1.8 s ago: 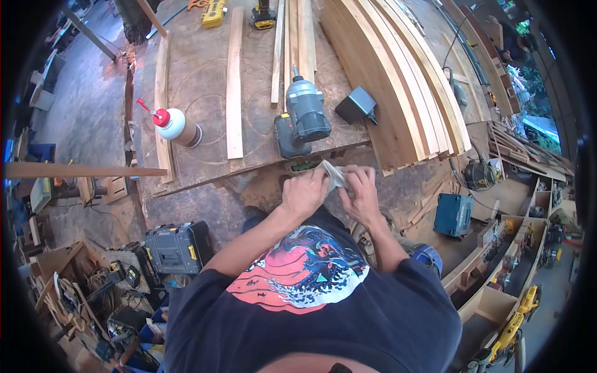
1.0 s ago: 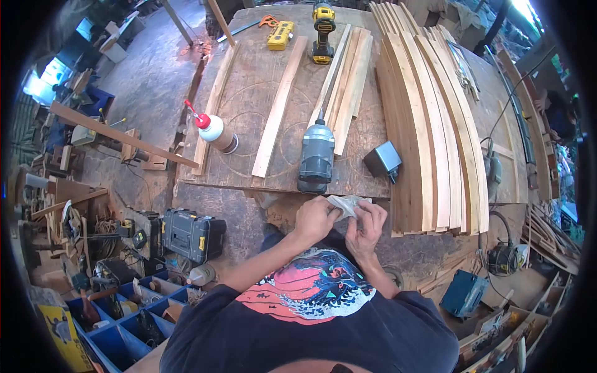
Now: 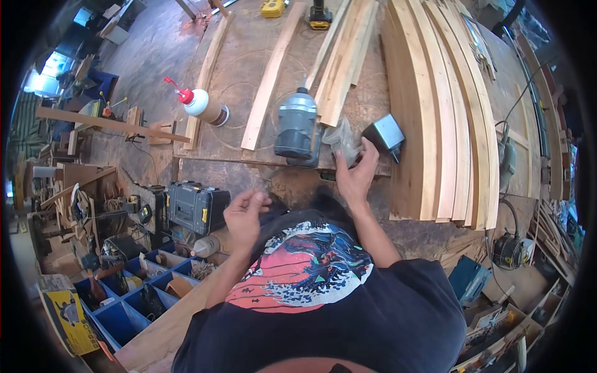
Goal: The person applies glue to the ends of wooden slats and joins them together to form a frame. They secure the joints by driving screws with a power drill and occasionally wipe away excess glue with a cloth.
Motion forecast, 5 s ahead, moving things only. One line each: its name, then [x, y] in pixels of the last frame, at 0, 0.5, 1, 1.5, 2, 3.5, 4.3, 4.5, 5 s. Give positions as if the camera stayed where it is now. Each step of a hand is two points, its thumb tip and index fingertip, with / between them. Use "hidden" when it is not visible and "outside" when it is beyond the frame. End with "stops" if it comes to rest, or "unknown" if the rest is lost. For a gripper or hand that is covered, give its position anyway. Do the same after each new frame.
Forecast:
small clear plastic bag of screws: [341, 141] hidden hidden hidden hidden hidden [317, 138] stops
gray and black impact driver: [298, 129] [298, 129] [298, 129] [298, 129] [300, 130] [302, 139] [241, 199] [240, 201] [235, 177]
small metal screw: [285, 186] [246, 181] hidden hidden hidden hidden [230, 167] [229, 168] [236, 156]
left hand: [262, 195]/[262, 191] [242, 187]/[247, 181] [224, 164]/[232, 169] [225, 154]/[239, 157] [256, 140]/[245, 133] [228, 147]/[235, 145] [220, 157]/[231, 155] [219, 159]/[230, 157] [238, 154]/[245, 152]
right hand: [341, 157]/[361, 143] [249, 187]/[251, 176] [230, 173]/[229, 168] [289, 150]/[313, 135] [295, 132]/[309, 121] [296, 147]/[312, 133] [242, 212]/[249, 186] [243, 214]/[247, 187] [244, 191]/[248, 171]

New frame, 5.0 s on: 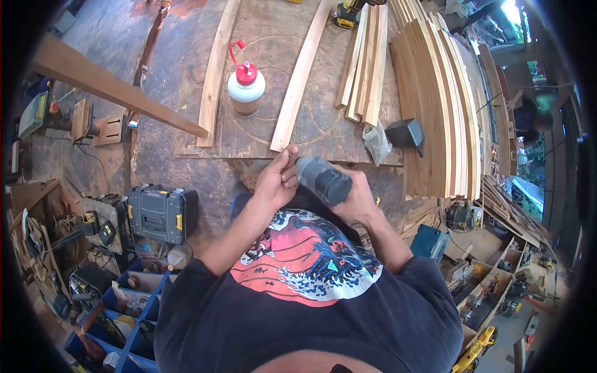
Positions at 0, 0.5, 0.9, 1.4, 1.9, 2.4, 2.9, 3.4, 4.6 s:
gray and black impact driver: [326, 181] [320, 156] [317, 152] [316, 149] [316, 150] [313, 150] [313, 141] [309, 132] [303, 129]
small metal screw: [288, 154] [284, 141] [283, 141] hidden hidden hidden hidden hidden hidden
left hand: [284, 152]/[294, 149] [283, 141]/[293, 138] [284, 142]/[292, 136] [284, 142]/[291, 135] [284, 143]/[292, 138] [284, 159]/[275, 146] [281, 146]/[278, 141] stops
right hand: [322, 193]/[322, 172] [325, 174]/[326, 159] [328, 169]/[330, 155] [329, 164]/[321, 146] [329, 164]/[326, 149] [327, 167]/[327, 150] [327, 158]/[329, 145] [327, 147]/[329, 136] [325, 141]/[327, 130]

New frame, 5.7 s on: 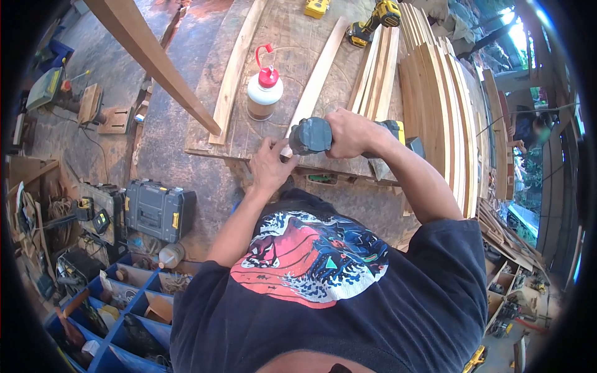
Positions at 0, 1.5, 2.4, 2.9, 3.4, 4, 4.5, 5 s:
gray and black impact driver: [314, 136] [315, 131] [313, 137] [307, 135] [307, 164] [360, 164] [393, 157] [397, 157]
pale wooden slat with end holes: [315, 82] [315, 82] [317, 83] [314, 84] [311, 88] [295, 102] stops
left hand: [295, 158]/[286, 142] [296, 155]/[284, 139] [298, 159]/[280, 145] [296, 158]/[279, 147] [284, 171]/[273, 153] [209, 211]/[187, 192] [312, 129]/[305, 114] [307, 134]/[312, 125]
right hand: [333, 149]/[336, 139] [330, 145]/[327, 134] [332, 148]/[330, 137] [327, 146]/[324, 135] [328, 170]/[317, 157] [369, 185]/[362, 161] [393, 178]/[393, 156] [394, 175]/[398, 163]

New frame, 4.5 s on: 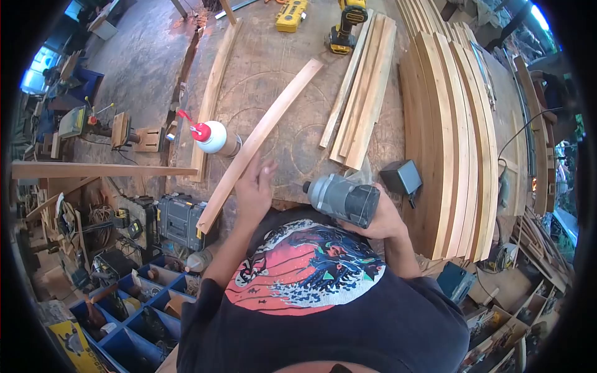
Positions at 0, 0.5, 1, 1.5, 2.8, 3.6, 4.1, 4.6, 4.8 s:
gray and black impact driver: [344, 200] [348, 201] [356, 189] [361, 171] [331, 49] [325, 44] [331, 44] [326, 48] [327, 48]
small metal screw: hidden hidden [300, 140] [307, 122] hidden hidden [304, 63] hidden hidden
left hand: [265, 169]/[261, 152] [272, 168]/[278, 159] [291, 133]/[298, 127] [295, 115]/[303, 110] [318, 71]/[323, 65] [303, 100]/[290, 88] stops
right hand: [341, 227]/[345, 199] [340, 223]/[349, 208] [335, 213]/[349, 189] [338, 192]/[350, 167] [340, 68]/[346, 65] [336, 61]/[341, 58] stops

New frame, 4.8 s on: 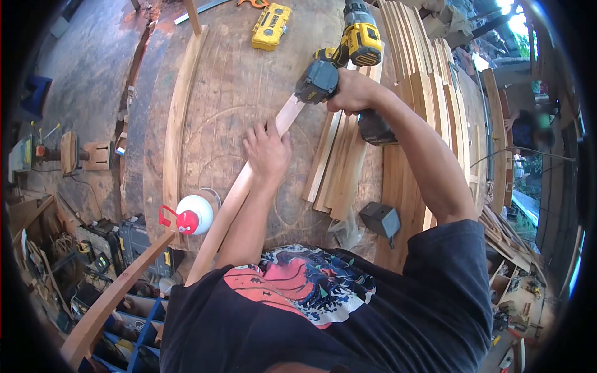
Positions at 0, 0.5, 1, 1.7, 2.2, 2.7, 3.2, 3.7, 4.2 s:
gray and black impact driver: [321, 84] [322, 82] [317, 84] [488, 168] [416, 254] [344, 248] [291, 245] [296, 244] [272, 274]
pale wooden slat with end holes: [243, 182] [243, 183] [241, 184] [247, 170] [265, 147] [214, 311] outside [139, 275] [176, 248]
small metal screw: hidden hidden hidden hidden hidden hidden hidden [214, 265] [240, 208]
small metal screw: hidden hidden hidden [296, 97] hidden hidden hidden hidden [120, 303]
left hand: [286, 134]/[272, 121] [285, 135]/[272, 120] [285, 134]/[271, 119] [271, 150]/[254, 142] [282, 145]/[265, 130] [234, 347]/[229, 285] unknown
right hand: [333, 106]/[335, 99] [336, 104]/[336, 98] [332, 103]/[334, 97] [397, 119]/[393, 83] [375, 242]/[394, 214] [306, 229]/[314, 207] [283, 207]/[291, 193] [293, 220]/[301, 206] [278, 279]/[276, 259]

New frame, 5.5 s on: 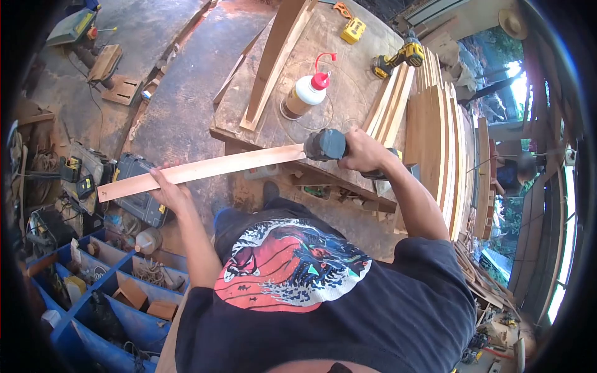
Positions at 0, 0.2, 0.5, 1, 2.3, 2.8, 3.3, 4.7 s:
gray and black impact driver: [331, 146] [344, 144] [390, 134] [380, 120] [372, 118] stops
pale wooden slat with end holes: [201, 170] [206, 172] [210, 170] [169, 205] [69, 231] [72, 232] [72, 230] [96, 69]
white glue bottle with red cap: [306, 95] [306, 95] [306, 95] [306, 95] outside hidden hidden hidden
small metal screw: [300, 151] [300, 152] [299, 153] [244, 181] hidden hidden hidden hidden
left hand: [152, 170]/[155, 169] [155, 175]/[163, 171] [192, 164]/[197, 161] [114, 219]/[125, 206] [88, 216]/[95, 220] [93, 215]/[97, 217] [95, 215]/[100, 216] [192, 104]/[161, 76]
right hand: [344, 163]/[346, 152] [354, 157]/[350, 140] [378, 139]/[380, 121] [366, 118]/[375, 113] outside unknown

